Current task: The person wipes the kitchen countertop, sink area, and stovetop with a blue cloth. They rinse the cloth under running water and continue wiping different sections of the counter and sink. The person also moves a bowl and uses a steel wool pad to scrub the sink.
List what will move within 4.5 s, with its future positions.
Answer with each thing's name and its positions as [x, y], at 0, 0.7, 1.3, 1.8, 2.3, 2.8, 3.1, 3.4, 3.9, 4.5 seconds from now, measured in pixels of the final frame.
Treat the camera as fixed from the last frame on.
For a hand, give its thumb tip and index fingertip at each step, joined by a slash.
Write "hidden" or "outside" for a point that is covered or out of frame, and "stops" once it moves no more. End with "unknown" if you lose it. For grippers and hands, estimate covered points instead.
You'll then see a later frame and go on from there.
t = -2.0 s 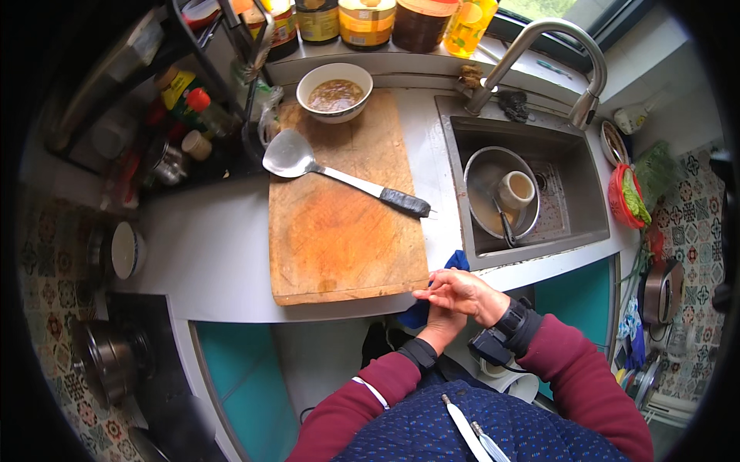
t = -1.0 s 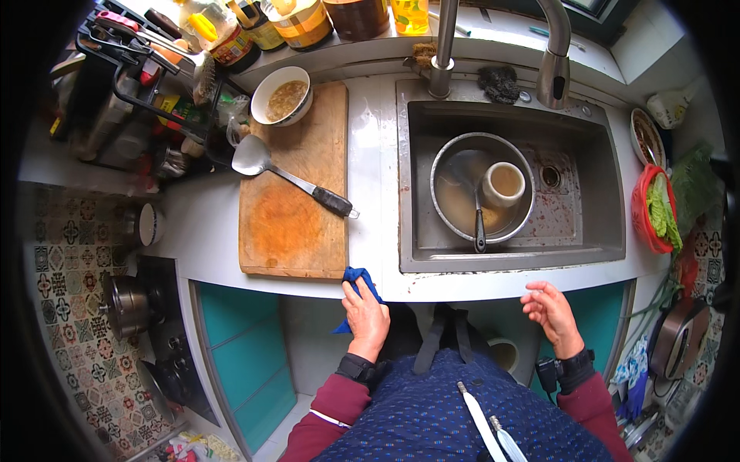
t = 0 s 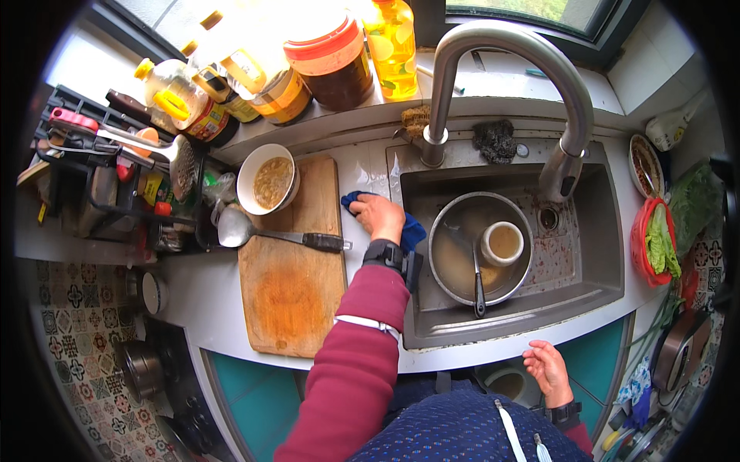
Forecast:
blue cloth: [387, 219] [400, 183] [396, 301] [494, 319] [586, 239] [545, 299] [480, 336] [575, 315] [634, 324] [648, 297]
left hand: [386, 205]/[361, 201] [395, 165]/[411, 156] [388, 302]/[410, 289] [487, 335]/[491, 311] [576, 232]/[575, 216] [513, 324]/[538, 310] [458, 365]/[480, 367] [563, 342]/[573, 342] [633, 318]/[645, 311] [638, 310]/[649, 296]
right hand: [536, 348]/[533, 343] [535, 356]/[532, 352] [555, 357]/[551, 353] [568, 355]/[564, 352] [587, 378]/[584, 373] [577, 388]/[574, 383] [561, 398]/[557, 393] [559, 411]/[556, 406] [615, 381]/[612, 377] [648, 277]/[641, 271]

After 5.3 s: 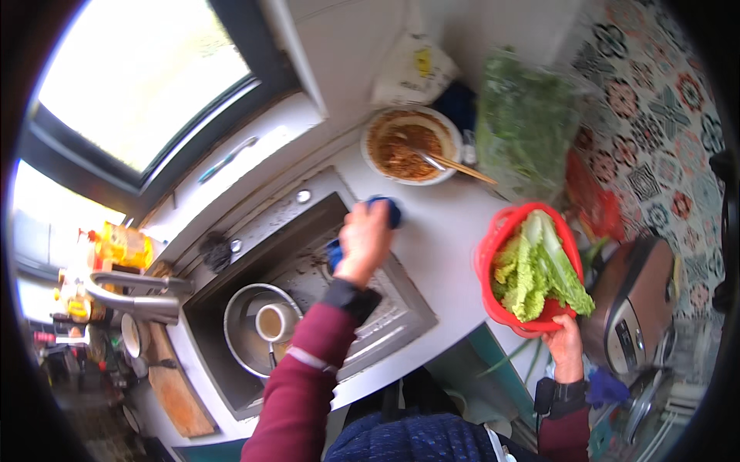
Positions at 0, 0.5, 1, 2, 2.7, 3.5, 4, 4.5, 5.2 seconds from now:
blue cloth: [368, 228] [321, 297] [201, 265] [247, 235] [332, 174] [275, 176] [246, 251] [293, 207] [368, 220]
red colander with lettuce: [532, 269] [523, 254] [515, 252] stops
steel wool pad: [215, 251] [215, 251] [215, 251] [393, 326] stops
left hand: [382, 229]/[379, 208] [310, 311]/[309, 281] [214, 264]/[203, 266] [264, 229]/[260, 224] [353, 180]/[346, 162] [268, 163]/[273, 142] [240, 241]/[232, 228] [308, 207]/[304, 187] [374, 236]/[395, 228]
right hand: [559, 316]/[555, 304] [541, 313]/[529, 317] [243, 274]/[233, 252] [408, 337]/[410, 318] [402, 337]/[405, 320] stops

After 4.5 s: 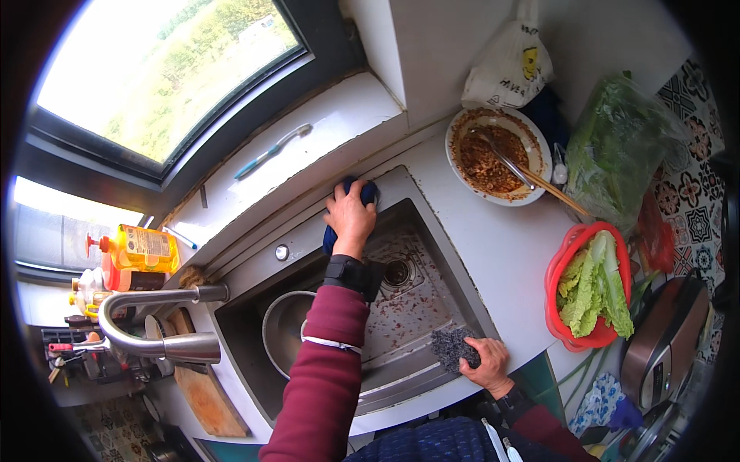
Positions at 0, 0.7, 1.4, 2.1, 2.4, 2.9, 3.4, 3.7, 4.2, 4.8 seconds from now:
blue cloth: [350, 208] [441, 230] [363, 200] [262, 256] [347, 222] [449, 221] [496, 246] [507, 221] [442, 283] [408, 321]
steel wool pad: [454, 348] [455, 349] [455, 349] [454, 349] [454, 348] [455, 351] [478, 382] [485, 382] [504, 379] [497, 342]
left hand: [368, 208]/[364, 185] [445, 249]/[469, 242] [361, 199]/[353, 179] [263, 257]/[253, 241] [348, 232]/[343, 213] [475, 228]/[471, 204] [520, 255]/[528, 237] [541, 230]/[548, 209] [432, 314]/[447, 300] [409, 323]/[402, 296]
right hand: [463, 357]/[469, 341] [462, 357]/[466, 341] [461, 357]/[465, 340] [462, 356]/[468, 339] [462, 357]/[466, 340] [459, 358]/[464, 341] [483, 392]/[487, 377] [489, 392]/[494, 376] [514, 388]/[518, 369] [519, 349]/[522, 325]

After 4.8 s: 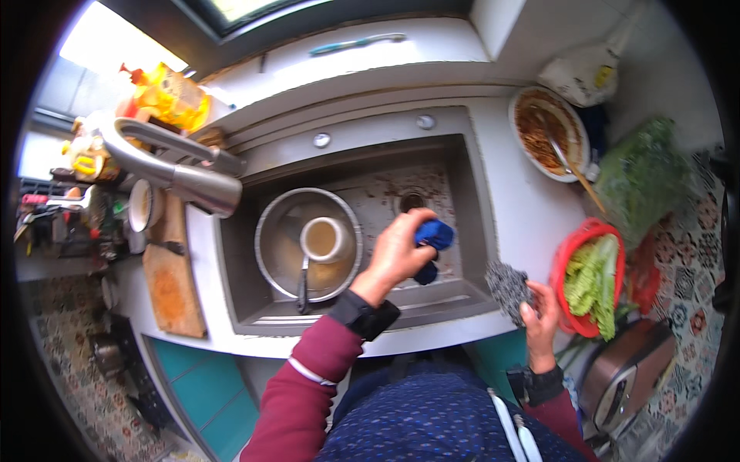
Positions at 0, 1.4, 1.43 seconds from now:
blue cloth: [431, 243] [320, 327] [306, 328]
steel wool pad: [509, 290] [513, 213] [513, 213]
left hand: [431, 245]/[435, 216] [322, 338]/[316, 315] [305, 341]/[298, 318]
right hand: [523, 306]/[529, 284] [519, 235]/[533, 216] [521, 238]/[537, 218]

